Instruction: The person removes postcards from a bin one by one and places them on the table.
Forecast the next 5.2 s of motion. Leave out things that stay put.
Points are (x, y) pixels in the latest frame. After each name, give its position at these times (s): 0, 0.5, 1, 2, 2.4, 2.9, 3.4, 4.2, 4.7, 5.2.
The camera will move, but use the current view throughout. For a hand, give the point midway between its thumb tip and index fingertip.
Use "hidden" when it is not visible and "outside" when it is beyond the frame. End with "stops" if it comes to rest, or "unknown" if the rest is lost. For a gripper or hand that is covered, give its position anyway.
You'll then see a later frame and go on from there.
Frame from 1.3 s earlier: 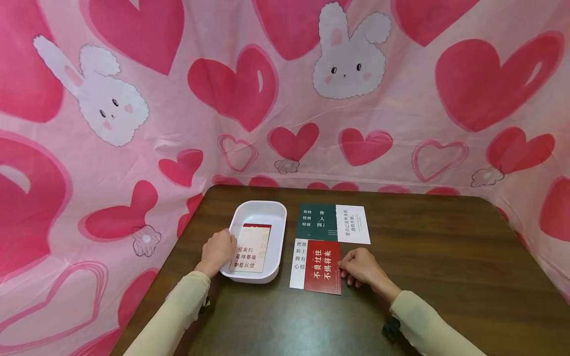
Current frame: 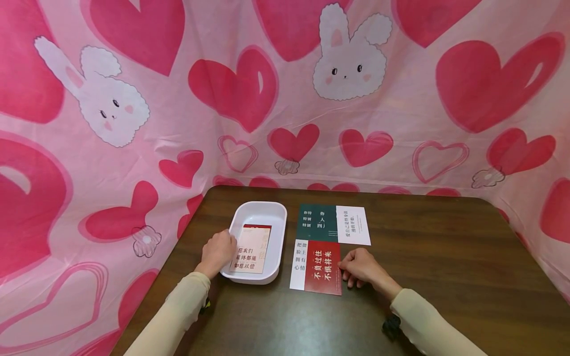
right hand: (342, 272) (342, 272) (342, 272) (344, 268) (345, 267) (348, 261) (342, 237) (312, 201) (290, 192) (266, 197)

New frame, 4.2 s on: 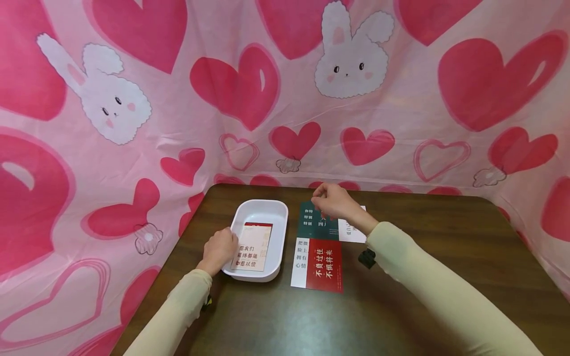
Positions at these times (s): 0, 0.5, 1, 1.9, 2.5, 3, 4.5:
right hand: (313, 199) (292, 190) (267, 195) (254, 230) (249, 238) (250, 234) (255, 241)

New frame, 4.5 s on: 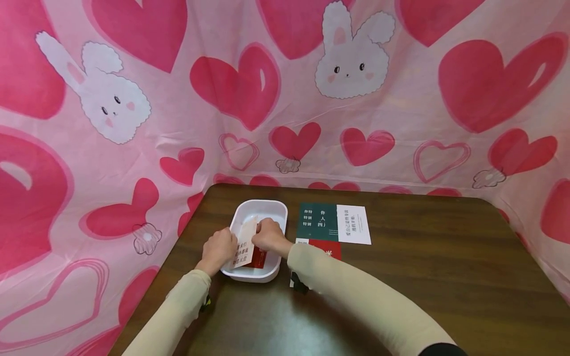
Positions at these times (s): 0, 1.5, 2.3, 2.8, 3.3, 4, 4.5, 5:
cream postcard with red characters: (246, 243) (257, 225) (267, 219) (275, 216) (284, 211) (300, 211) (310, 213) (320, 218)
right hand: (255, 242) (265, 223) (278, 218) (287, 215) (297, 211) (314, 210) (325, 212) (336, 219)

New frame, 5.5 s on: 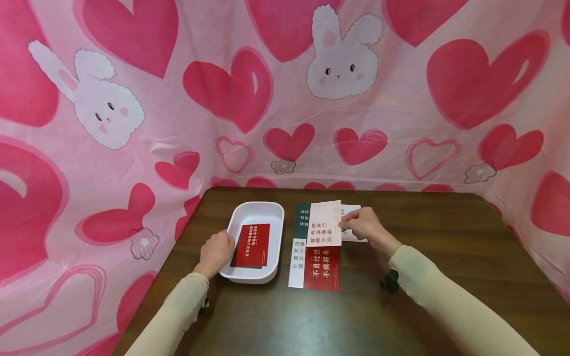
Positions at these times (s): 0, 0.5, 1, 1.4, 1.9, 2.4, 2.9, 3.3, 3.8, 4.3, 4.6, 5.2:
cream postcard with red characters: (324, 223) (332, 233) (335, 244) (337, 252) (338, 263) stops
right hand: (341, 225) (349, 235) (353, 247) (354, 255) (355, 265) (354, 270) stops

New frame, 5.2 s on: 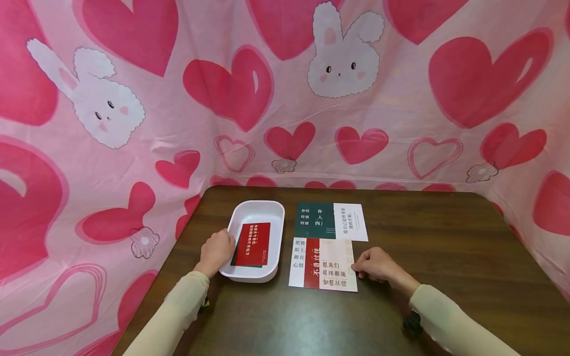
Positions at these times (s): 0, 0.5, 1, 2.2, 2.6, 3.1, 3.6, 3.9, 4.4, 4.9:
right hand: (357, 273) (357, 274) (356, 274) (357, 272) (357, 255) (350, 231) (327, 209) (309, 201) (282, 195) (265, 206)

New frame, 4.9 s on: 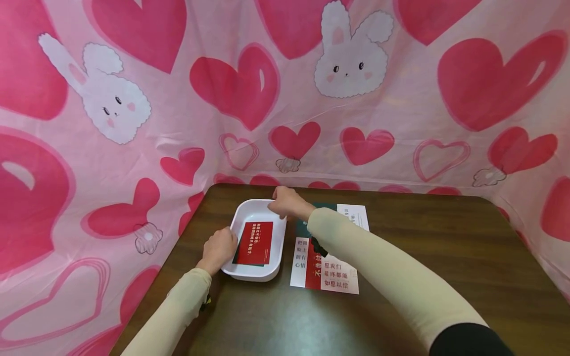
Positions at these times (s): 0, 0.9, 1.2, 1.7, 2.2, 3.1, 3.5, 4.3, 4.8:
red postcard with small white text: (255, 242) (252, 244) (251, 245) (248, 244) (247, 242) (255, 241) (257, 239) (259, 234) (263, 229)
right hand: (269, 205) (256, 229) (253, 230) (253, 229) (254, 234) (263, 238) (264, 234) (269, 229) (272, 224)

